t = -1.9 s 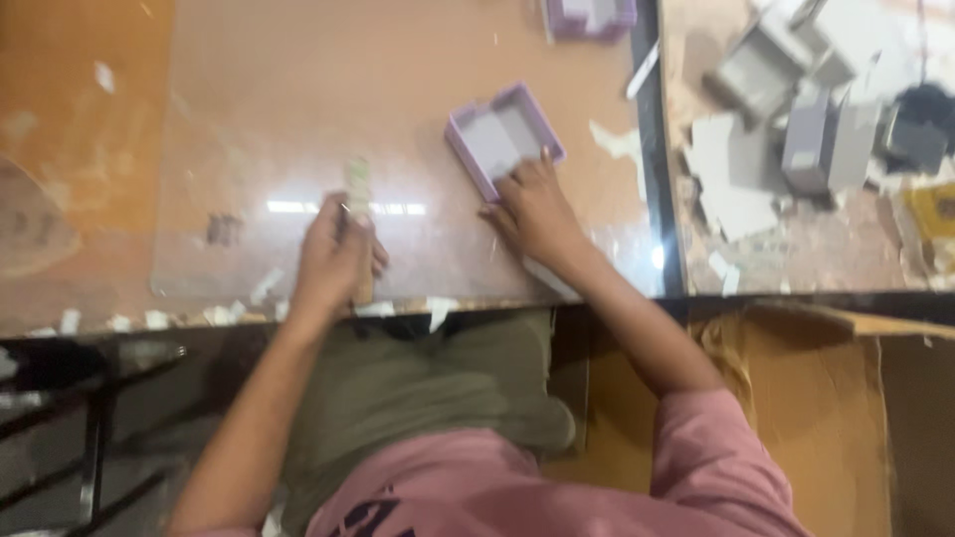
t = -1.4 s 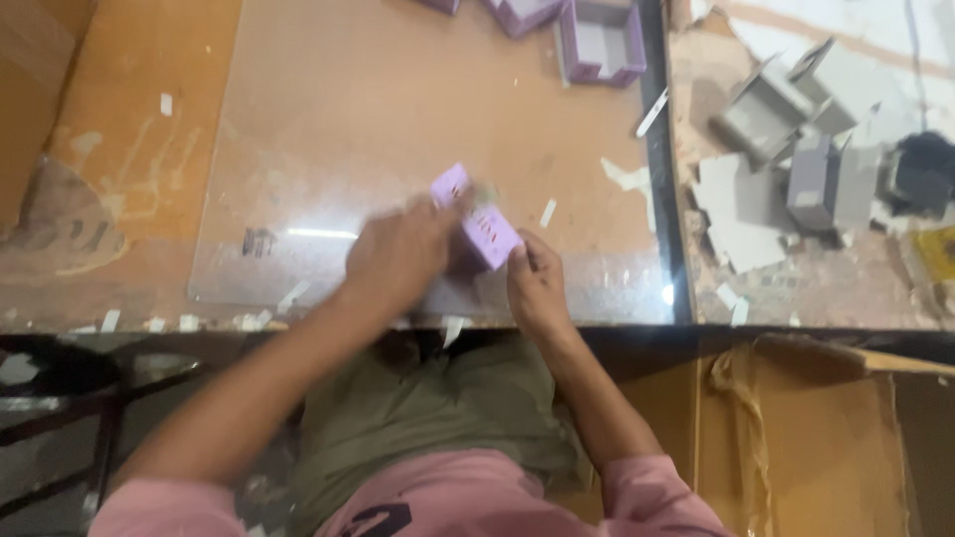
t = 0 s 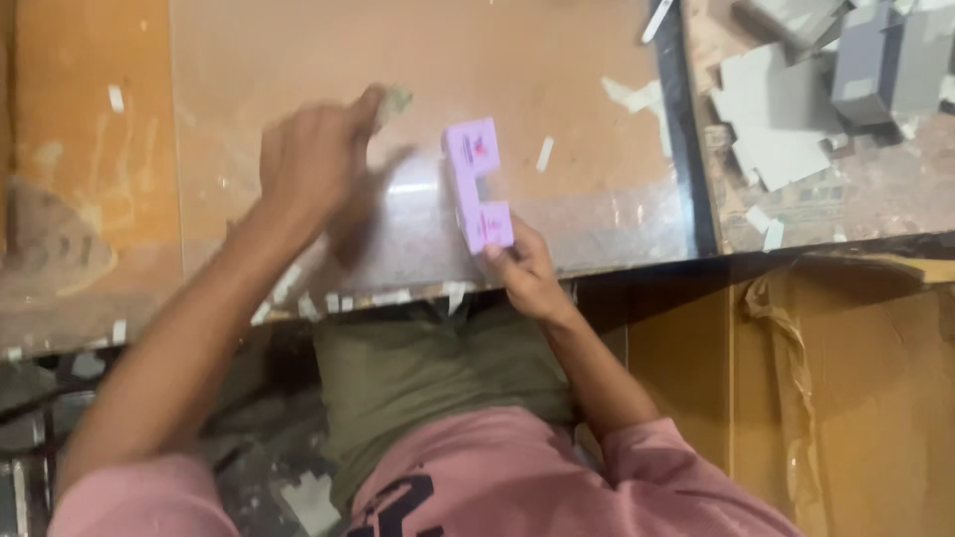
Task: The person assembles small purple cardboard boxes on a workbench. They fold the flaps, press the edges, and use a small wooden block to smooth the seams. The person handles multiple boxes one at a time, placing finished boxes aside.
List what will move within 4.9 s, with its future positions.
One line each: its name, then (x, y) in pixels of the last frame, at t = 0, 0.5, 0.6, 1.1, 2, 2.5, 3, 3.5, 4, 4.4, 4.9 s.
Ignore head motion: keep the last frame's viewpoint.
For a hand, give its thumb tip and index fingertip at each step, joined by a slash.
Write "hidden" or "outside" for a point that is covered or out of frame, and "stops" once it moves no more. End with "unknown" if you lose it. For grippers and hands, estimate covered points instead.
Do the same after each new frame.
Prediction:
small purple cardboard box: (476, 186) (471, 182) (471, 189) (484, 191) (442, 229) (534, 155) (523, 150) (515, 173) (514, 157) (520, 156) (755, 252)
flat wooden smoothing block: (366, 122) (470, 229) (447, 223) (458, 207) (407, 176) (430, 173) (442, 100) (493, 125) (452, 173) (554, 261) (349, 221)
left hand: (393, 142)/(402, 100) (458, 231)/(493, 199) (447, 204)/(450, 177) (425, 216)/(464, 176) (391, 196)/(429, 163) (420, 167)/(440, 160) (466, 111)/(484, 109) (525, 139)/(541, 127) (453, 200)/(465, 157) (534, 279)/(558, 240) (353, 200)/(357, 182)
right hand: (487, 241)/(476, 224) (464, 247)/(463, 222) (470, 252)/(468, 232) (484, 255)/(480, 235) (464, 285)/(443, 271) (534, 254)/(640, 172) (524, 220)/(597, 118) (517, 232)/(585, 120) (517, 224)/(587, 122) (519, 224)/(590, 125) (808, 315)/(700, 238)

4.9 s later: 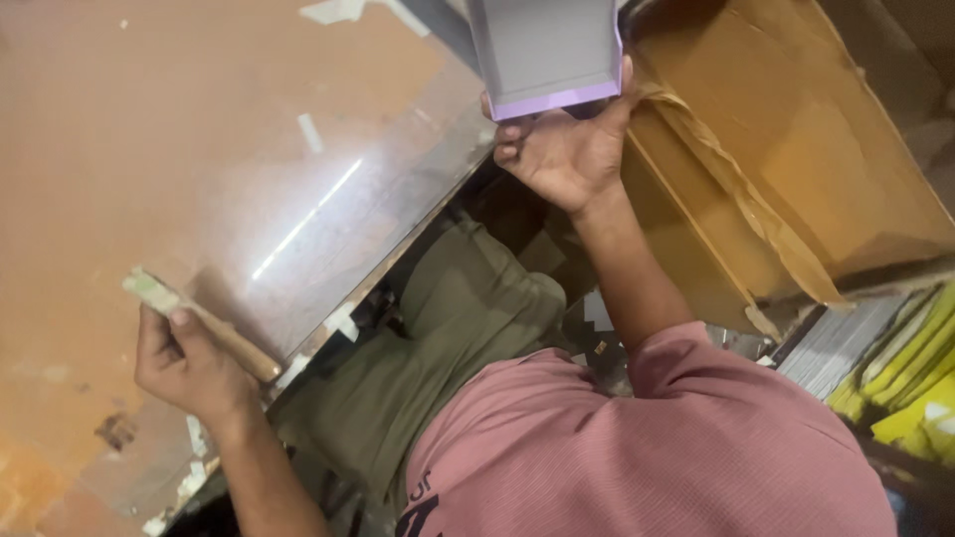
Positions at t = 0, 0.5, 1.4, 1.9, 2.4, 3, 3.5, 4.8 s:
flat wooden smoothing block: (201, 322) (221, 320) (152, 347) (173, 317) (96, 360) (121, 304) (124, 317) (212, 330)
small purple cardboard box: hidden hidden hidden outside (117, 270) (201, 320) (218, 299) (216, 292)
left hand: (182, 305)/(175, 285) (208, 303)/(200, 285) (122, 354)/(114, 346) (130, 316)/(116, 307) (86, 349)/(49, 339) (132, 315)/(74, 270) (136, 334)/(100, 282) (172, 333)/(141, 252)
right hand: (642, 69)/(508, 74) (906, 8)/outside (259, 231)/(218, 164) outside (111, 269)/(99, 251) (291, 345)/(244, 325) (281, 321)/(261, 313) (289, 315)/(273, 300)

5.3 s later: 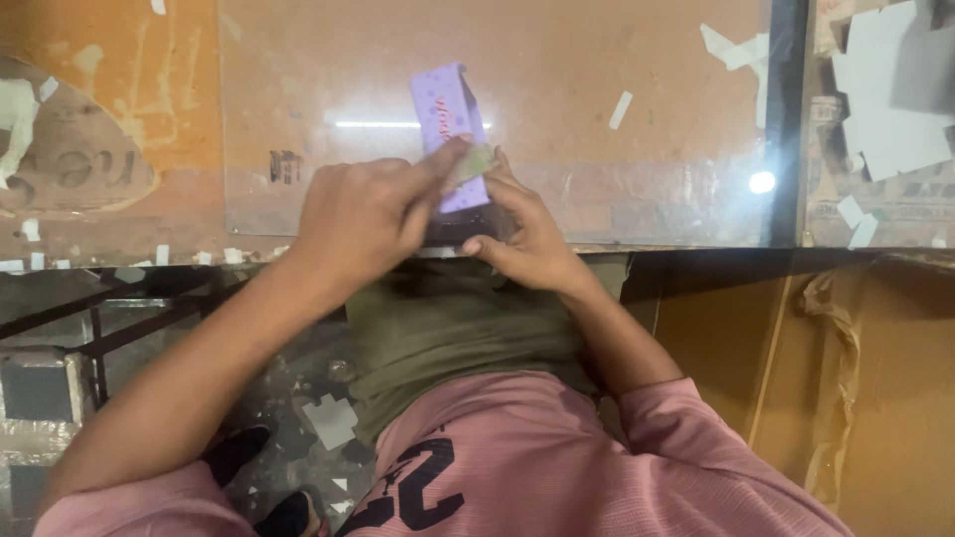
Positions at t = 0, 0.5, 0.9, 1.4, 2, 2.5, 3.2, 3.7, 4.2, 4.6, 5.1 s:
flat wooden smoothing block: (440, 180) (384, 106) (452, 218) (413, 131) (390, 119) (394, 34) (463, 33) (427, 117) (428, 112) (306, 110) (306, 109)
small purple cardboard box: (452, 146) (461, 151) (463, 159) (451, 180) (490, 108) (498, 50) (493, 93) (484, 76) (492, 73) (459, 100) (504, 105)
left hand: (425, 200)/(456, 154) (389, 132)/(411, 82) (431, 217)/(474, 174) (401, 136)/(432, 86) (382, 127)/(399, 113) (412, 34)/(421, 40) (501, 27)/(503, 28) (437, 129)/(432, 100) (425, 111)/(422, 115) (368, 50)/(377, 34) (422, 167)/(414, 120)
right hand: (468, 234)/(463, 195) (486, 234)/(470, 211) (478, 236)/(464, 223) (467, 238)/(458, 228) (517, 204)/(608, 84) (505, 130)/(569, 3) (506, 152)/(565, 3) (496, 155)/(559, 11) (501, 148)/(568, 12) (503, 129)/(504, 102) (547, 200)/(551, 176)

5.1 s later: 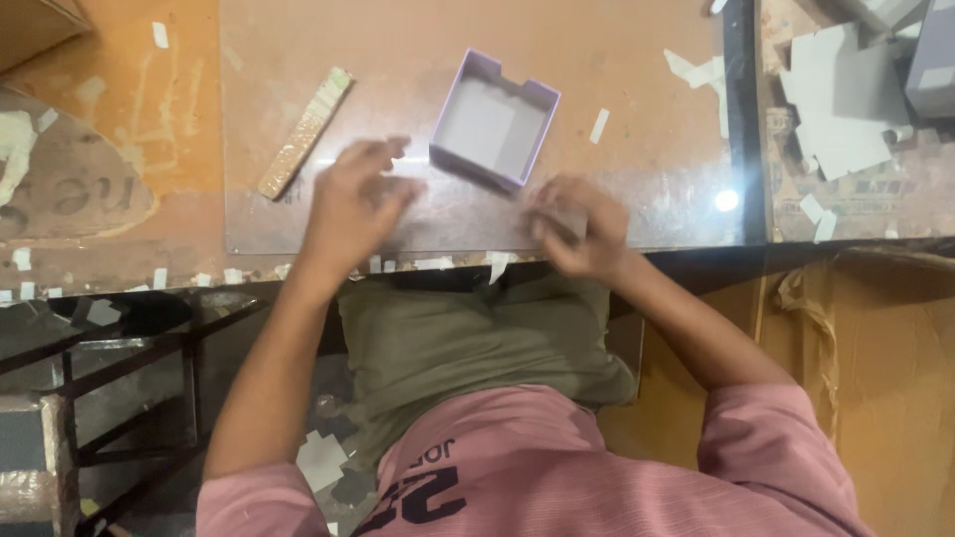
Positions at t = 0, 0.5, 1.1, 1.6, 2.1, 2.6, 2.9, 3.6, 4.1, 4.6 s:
small purple cardboard box: (494, 121) (486, 131) (477, 136) (479, 137) (479, 130) (486, 127) (469, 117) (461, 91) (466, 89) outside
left hand: (420, 181)/(411, 137) (497, 52)/(494, 52) (482, 96)/(486, 83) (488, 105)/(490, 97) (438, 43)/(434, 19) (408, 31)/(423, 45) (419, 29)/(430, 47) (383, 13)/(417, 27) (394, 13)/(424, 27) outside
right hand: (537, 208)/(541, 184) (528, 91)/(526, 87) (512, 98)/(509, 91) (514, 99)/(517, 87) (512, 92)/(516, 78) (499, 87)/(497, 78) (497, 87)/(499, 81) (498, 67)/(502, 60) (501, 74)/(500, 49) outside

